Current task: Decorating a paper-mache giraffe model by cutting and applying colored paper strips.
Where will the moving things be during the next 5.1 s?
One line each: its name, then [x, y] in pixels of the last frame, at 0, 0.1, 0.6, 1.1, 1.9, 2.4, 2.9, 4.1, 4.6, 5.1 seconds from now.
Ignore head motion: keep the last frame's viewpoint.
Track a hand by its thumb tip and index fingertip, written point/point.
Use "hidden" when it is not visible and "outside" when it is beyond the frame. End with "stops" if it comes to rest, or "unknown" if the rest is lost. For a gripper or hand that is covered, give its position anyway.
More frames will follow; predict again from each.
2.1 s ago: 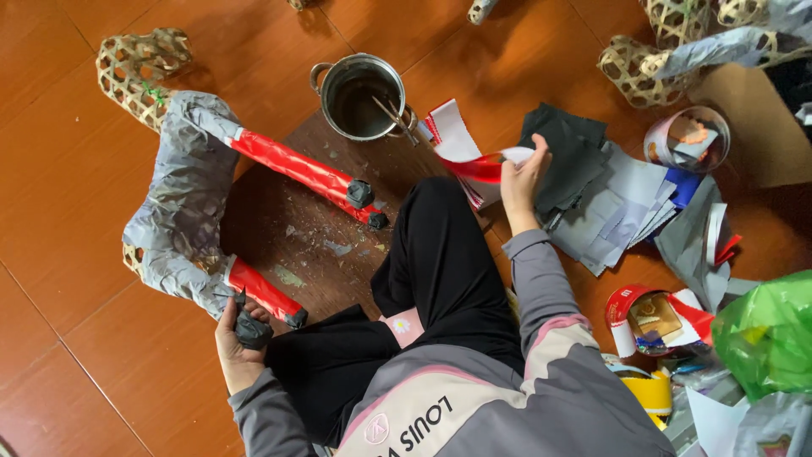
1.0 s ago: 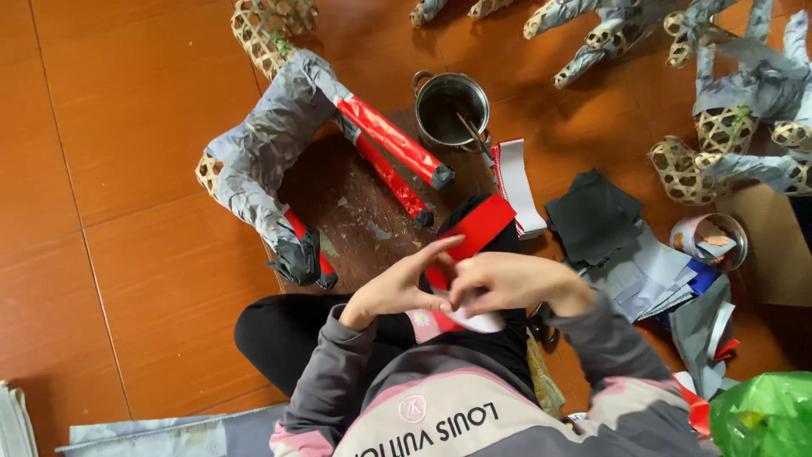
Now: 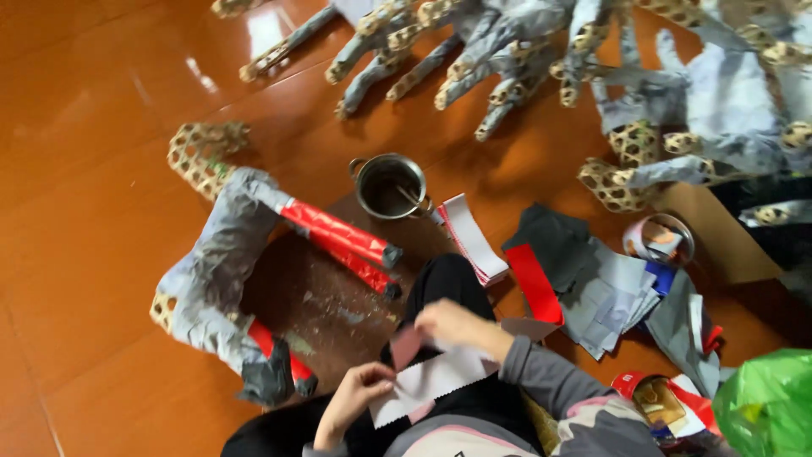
long red paper strip with white back: [412, 343] [432, 281] [455, 216] [399, 223] [364, 340] [361, 316] [356, 302] [384, 316] [243, 382] [264, 285]
long white-backed paper strip with zigzag edges: [431, 381] [436, 372] [326, 396] stops
left hand: [392, 385]/[393, 379] [383, 386]/[385, 379] [345, 375]/[343, 363] [331, 380]/[332, 370] [233, 416]/[252, 389] [250, 381]/[257, 382] [259, 383]/[268, 387] [288, 362]/[271, 353] [215, 402]/[162, 422] [242, 331]/[231, 335]
right hand: [422, 325]/[420, 331] [430, 268]/[429, 279] [382, 188]/[381, 186] [394, 209]/[376, 196] [258, 402]/[228, 407] [307, 347]/[314, 361] [284, 352]/[293, 334] [255, 360]/[271, 358] [243, 377]/[257, 360] [257, 340]/[272, 336]

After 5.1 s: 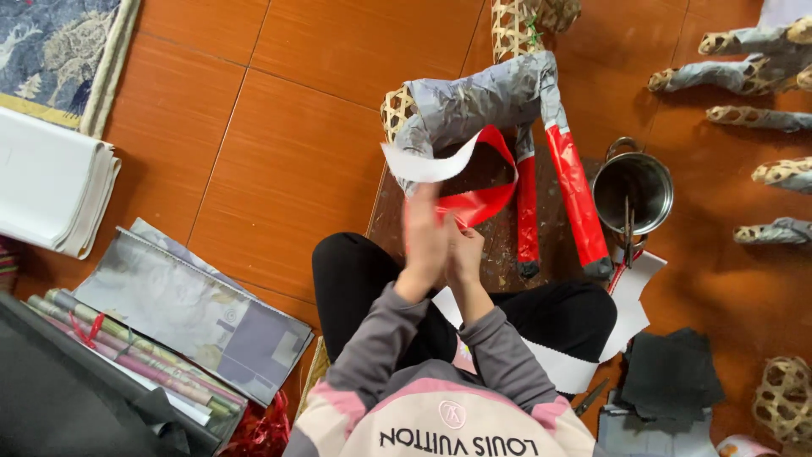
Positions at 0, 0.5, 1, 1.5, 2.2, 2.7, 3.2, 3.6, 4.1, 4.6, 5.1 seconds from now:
long red paper strip with white back: [488, 178] [461, 193] [450, 226] [505, 166] [420, 215] [393, 114] [441, 170] [413, 188] [412, 219] [406, 191] [408, 211]
left hand: [448, 196]/[429, 185] [438, 227]/[416, 210] [413, 220]/[373, 190] [469, 208]/[444, 171] [438, 207]/[405, 184] [425, 142]/[407, 113] [433, 197]/[390, 164] [436, 204]/[393, 165] [423, 147]/[398, 119] [406, 138]/[399, 128] [394, 132]/[395, 121]
right hand: [436, 208]/[445, 215] [449, 219]/[439, 228] [408, 204]/[419, 206] [437, 205]/[445, 207] [414, 160]/[406, 191] [413, 207]/[422, 169] [437, 189]/[433, 204] [413, 140]/[397, 158] [411, 139]/[397, 153] [407, 146]/[401, 161] [407, 161]/[403, 169]

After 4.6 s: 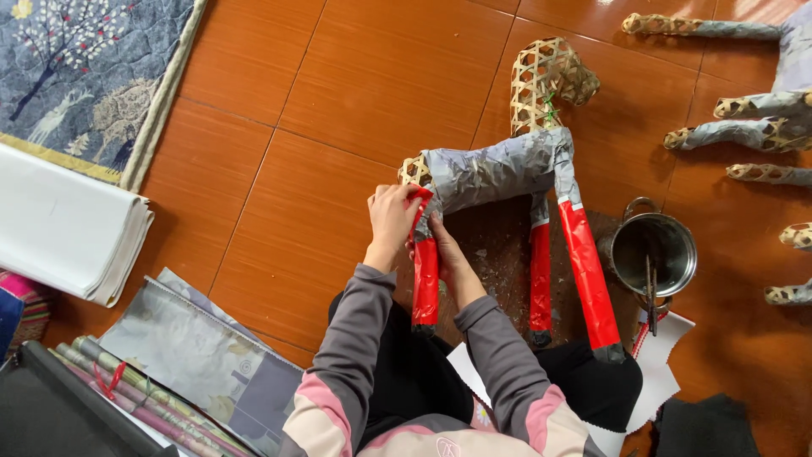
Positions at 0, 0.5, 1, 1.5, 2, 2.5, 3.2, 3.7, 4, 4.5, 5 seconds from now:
paper-mache giraffe model with red legs: [491, 171] [491, 175] [460, 147] [332, 151] [334, 155] [329, 167] stops
long red paper strip with white back: [424, 254] [425, 275] [425, 249] [399, 283] [398, 302] stops
red and white paper strip: hidden hidden hidden hidden hidden [482, 378] [495, 370] [514, 374] [547, 423] outside [592, 413]
left hand: [424, 202]/[418, 192] [413, 195]/[414, 186] [389, 281]/[398, 267] [334, 333]/[310, 291] [283, 332]/[306, 293] [471, 391]/[460, 339] [440, 307]/[428, 296] [430, 309]/[417, 293] [557, 420]/[562, 398] [653, 432]/[639, 430] [586, 389]/[578, 381]
right hand: [425, 212]/[419, 223] [425, 230]/[420, 232] [424, 279]/[427, 240] [393, 348]/[407, 283] [462, 350]/[447, 345] [488, 360]/[492, 361] [537, 419]/[538, 403] [588, 407]/[587, 408] [564, 413]/[563, 415] [649, 407]/[652, 432] [607, 382]/[604, 389]

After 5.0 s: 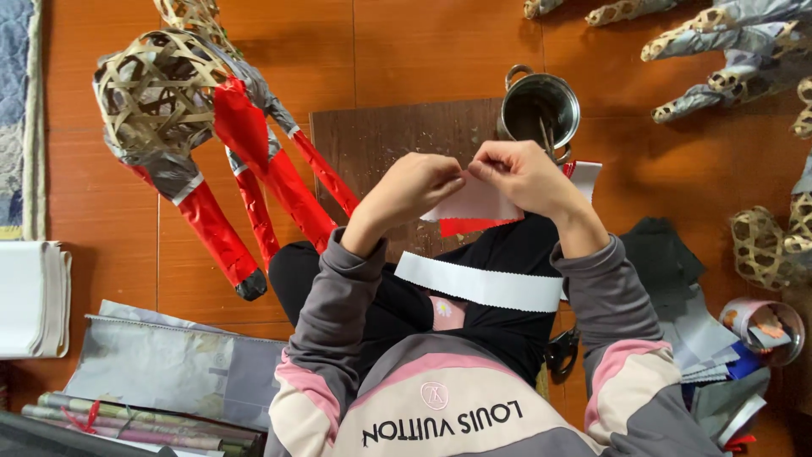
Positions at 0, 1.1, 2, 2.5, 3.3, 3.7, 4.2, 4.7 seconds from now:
red and white paper strip: [472, 203] [422, 224] [408, 196] [407, 197] [409, 196] [411, 195] [406, 187] [410, 222]
short white-backed paper strip: hidden [441, 209] hidden hidden hidden hidden hidden [412, 160]
thin wooden glue stick: [547, 137] [547, 137] [550, 136] [511, 148] [402, 155] [398, 212] [409, 260] [399, 174]
left hand: [459, 184]/[457, 185] [422, 199]/[425, 204] [402, 244]/[396, 239] [403, 241]/[398, 240] [416, 246]/[413, 242] [418, 246]/[417, 245] [402, 234]/[405, 233] [409, 263]/[415, 262]
right hand: [470, 168]/[473, 177] [450, 192]/[437, 181] [559, 154]/[560, 152] [505, 174]/[514, 159] [433, 187]/[423, 174] [440, 249]/[425, 230] [447, 296]/[440, 284] [429, 218]/[419, 198]

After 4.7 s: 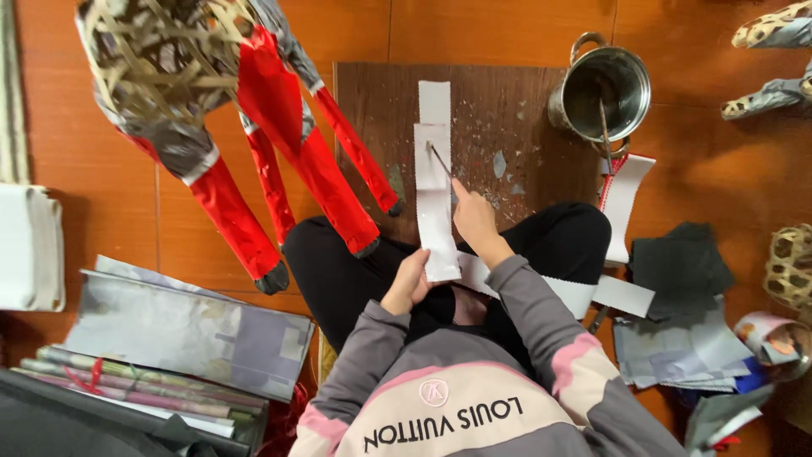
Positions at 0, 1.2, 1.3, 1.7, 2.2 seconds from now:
red and white paper strip: [435, 203] [484, 204] [485, 183] [306, 260] [245, 230]
thin wooden glue stick: [443, 164] [638, 188] stops
left hand: [430, 248]/[435, 246] [482, 213]/[474, 192] [496, 199]/[483, 173] [249, 256]/[230, 213] [206, 289]/[217, 266]
right hand: [461, 207]/[452, 182] [600, 165]/[569, 157] [559, 188]/[519, 184] [451, 347]/[454, 335] [266, 219]/[268, 226]

